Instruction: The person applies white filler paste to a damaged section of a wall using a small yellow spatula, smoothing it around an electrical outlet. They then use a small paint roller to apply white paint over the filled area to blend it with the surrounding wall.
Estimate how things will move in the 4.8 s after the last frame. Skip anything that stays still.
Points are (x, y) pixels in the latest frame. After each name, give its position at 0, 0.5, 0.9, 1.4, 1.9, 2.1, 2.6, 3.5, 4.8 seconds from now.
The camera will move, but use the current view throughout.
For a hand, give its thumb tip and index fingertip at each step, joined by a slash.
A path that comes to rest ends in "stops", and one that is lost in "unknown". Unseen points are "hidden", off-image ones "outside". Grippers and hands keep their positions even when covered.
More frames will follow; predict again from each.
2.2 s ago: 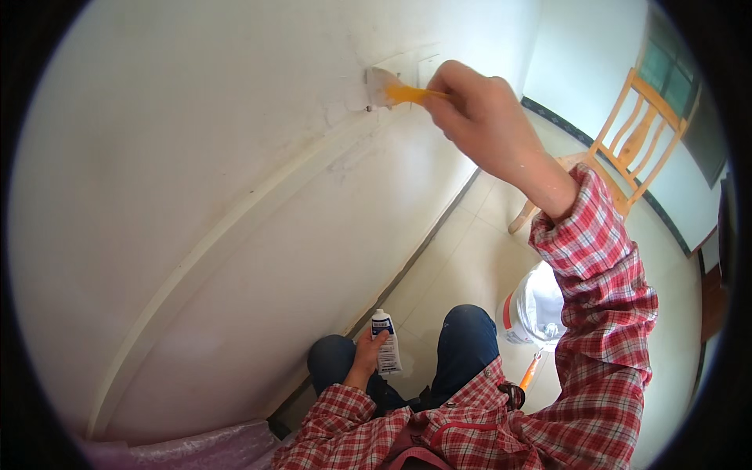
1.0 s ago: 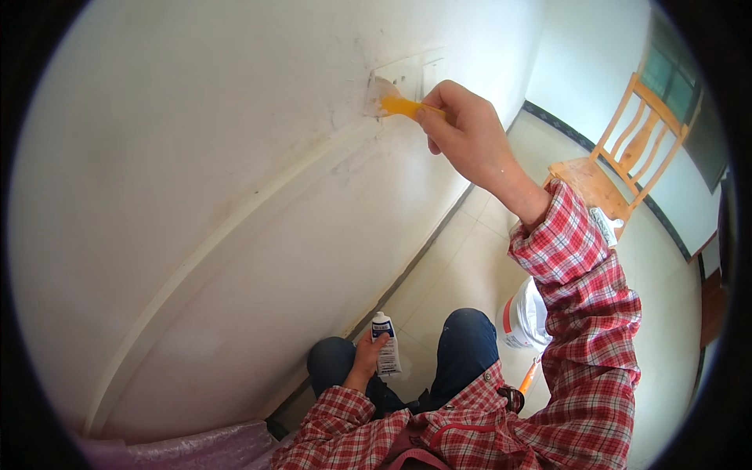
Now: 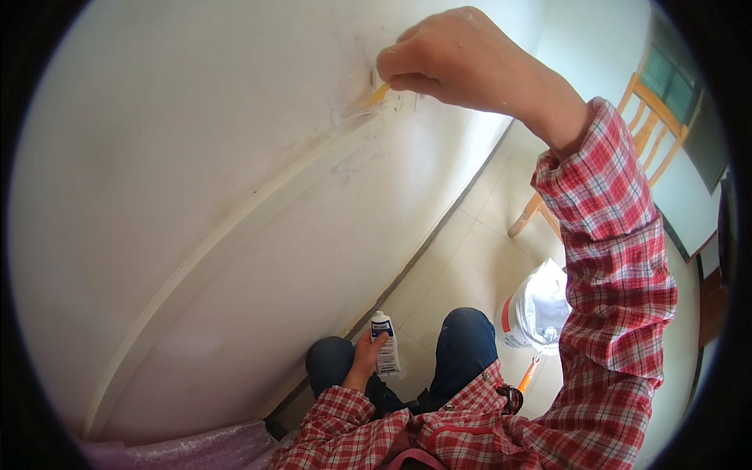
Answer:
small yellow spatula: (376, 96) (389, 91) (396, 98) (435, 69) (419, 19) (419, 29) (416, 67) (443, 58) (464, 34)
right hand: (406, 74)/(421, 73) (414, 72)/(438, 69) (427, 83)/(452, 83) (459, 84)/(453, 63) (428, 38)/(431, 24) (430, 48)/(430, 34) (433, 84)/(432, 76) (468, 71)/(456, 74) (492, 63)/(480, 47)

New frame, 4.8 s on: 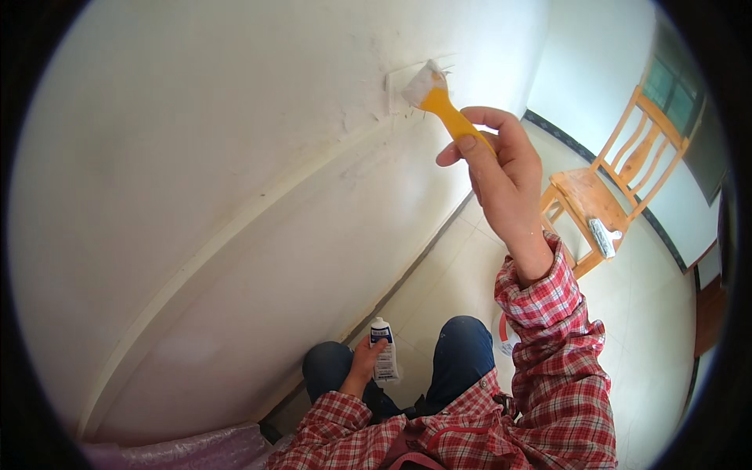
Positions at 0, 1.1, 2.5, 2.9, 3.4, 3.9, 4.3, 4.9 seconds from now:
small yellow spatula: (447, 113) (413, 113) (349, 129) (409, 130) (329, 117) (348, 113) (411, 104) (339, 153)
right hand: (467, 141)/(460, 123) (438, 142)/(433, 127) (345, 196)/(331, 152) (392, 176)/(405, 128) (333, 207)/(320, 156) (347, 197)/(335, 153) (399, 164)/(411, 111) (357, 226)/(343, 188)

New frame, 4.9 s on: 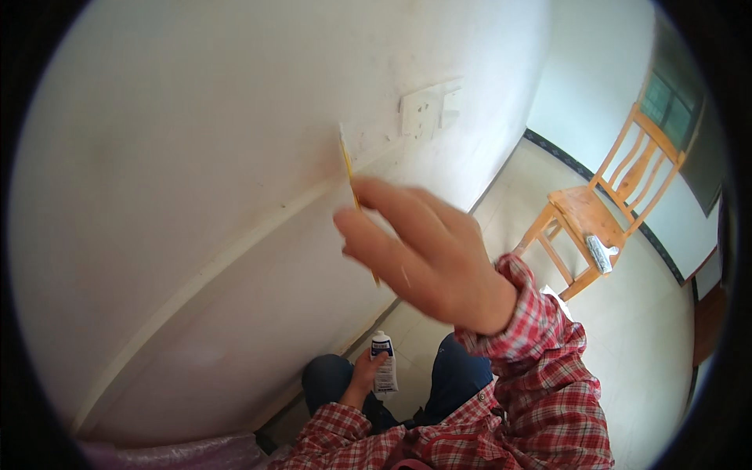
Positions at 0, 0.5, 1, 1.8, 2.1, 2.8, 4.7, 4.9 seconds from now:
small yellow spatula: (351, 176) (339, 152) (432, 208) (411, 186) (384, 200) (461, 222) (403, 197) (403, 193)
right hand: (364, 238)/(354, 205) (332, 221)/(322, 183) (418, 228)/(433, 205) (402, 210)/(408, 191) (372, 225)/(375, 207) (473, 239)/(469, 222) (416, 213)/(409, 197) (417, 211)/(412, 193)

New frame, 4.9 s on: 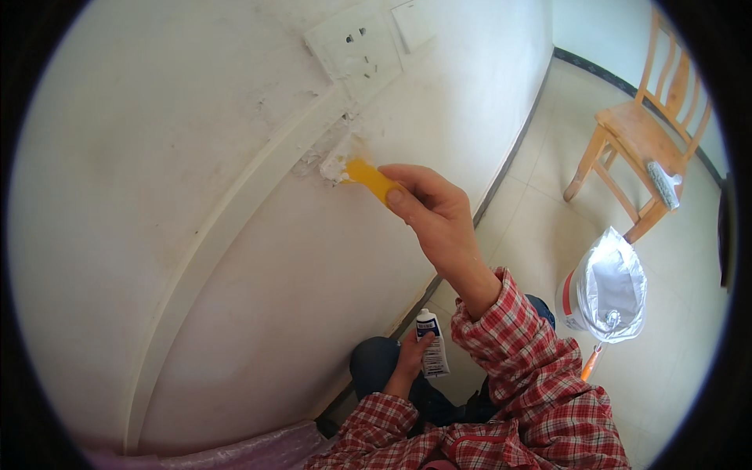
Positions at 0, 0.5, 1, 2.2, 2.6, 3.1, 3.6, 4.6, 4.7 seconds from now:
small yellow spatula: (370, 179) (393, 156) (368, 153) (369, 155) (357, 151) (361, 128) (340, 127) (347, 164) (366, 156)
right hand: (391, 195)/(383, 174) (440, 162)/(435, 158) (419, 168)/(408, 163) (418, 166)/(411, 162) (410, 158)/(404, 162) (414, 140)/(400, 139) (408, 132)/(391, 136) (408, 152)/(392, 158) (423, 148)/(408, 149)

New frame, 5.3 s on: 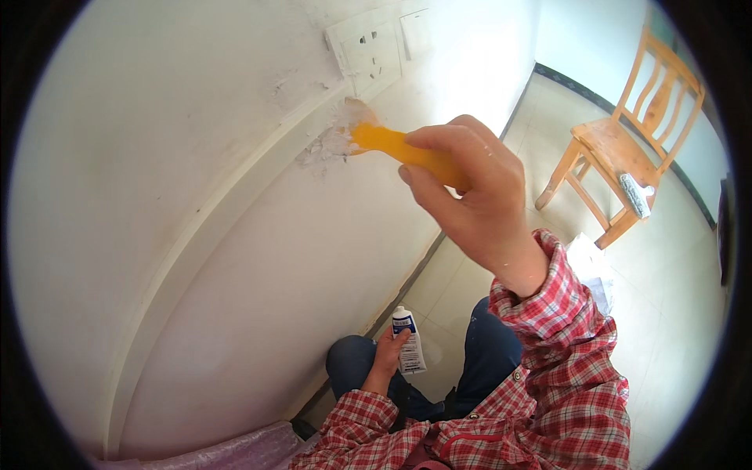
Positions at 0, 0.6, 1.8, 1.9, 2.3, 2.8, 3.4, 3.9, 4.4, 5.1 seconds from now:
small yellow spatula: (399, 147) (405, 167) (390, 123) (393, 138) (385, 127) (399, 120) (395, 117) (385, 119) (373, 127) (371, 121)
right hand: (414, 169)/(417, 144) (416, 193)/(421, 172) (415, 131)/(426, 132) (412, 142)/(423, 143) (412, 127)/(423, 131) (423, 132)/(425, 128) (424, 138)/(424, 131) (414, 147)/(415, 140) (404, 161)/(403, 152) (413, 155)/(405, 142)

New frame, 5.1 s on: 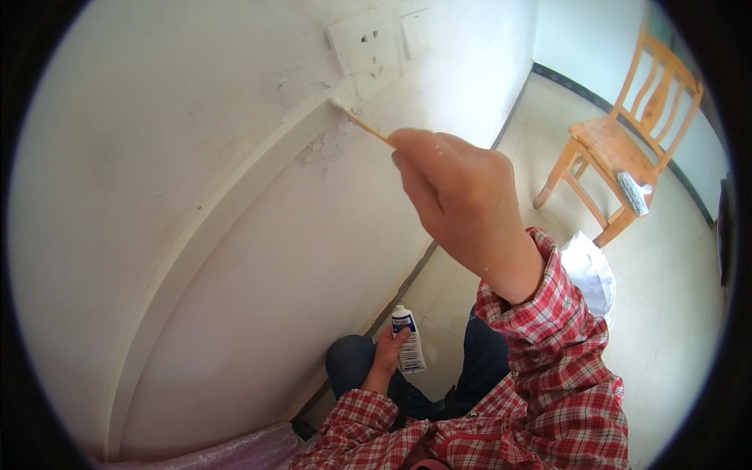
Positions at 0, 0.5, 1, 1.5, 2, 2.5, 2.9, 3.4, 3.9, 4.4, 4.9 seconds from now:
small yellow spatula: (368, 128) (407, 180) (361, 175) (376, 175) (356, 168) (363, 181) (357, 168) (376, 175) (378, 155) (382, 163) (396, 160)
right hand: (410, 162)/(403, 150) (420, 205)/(422, 182) (369, 205)/(377, 174) (378, 199)/(384, 175) (365, 191)/(367, 162) (373, 208)/(370, 181) (372, 187)/(370, 161) (386, 198)/(385, 172) (397, 174)/(392, 151) (405, 179)/(398, 153) (412, 182)/(408, 158)

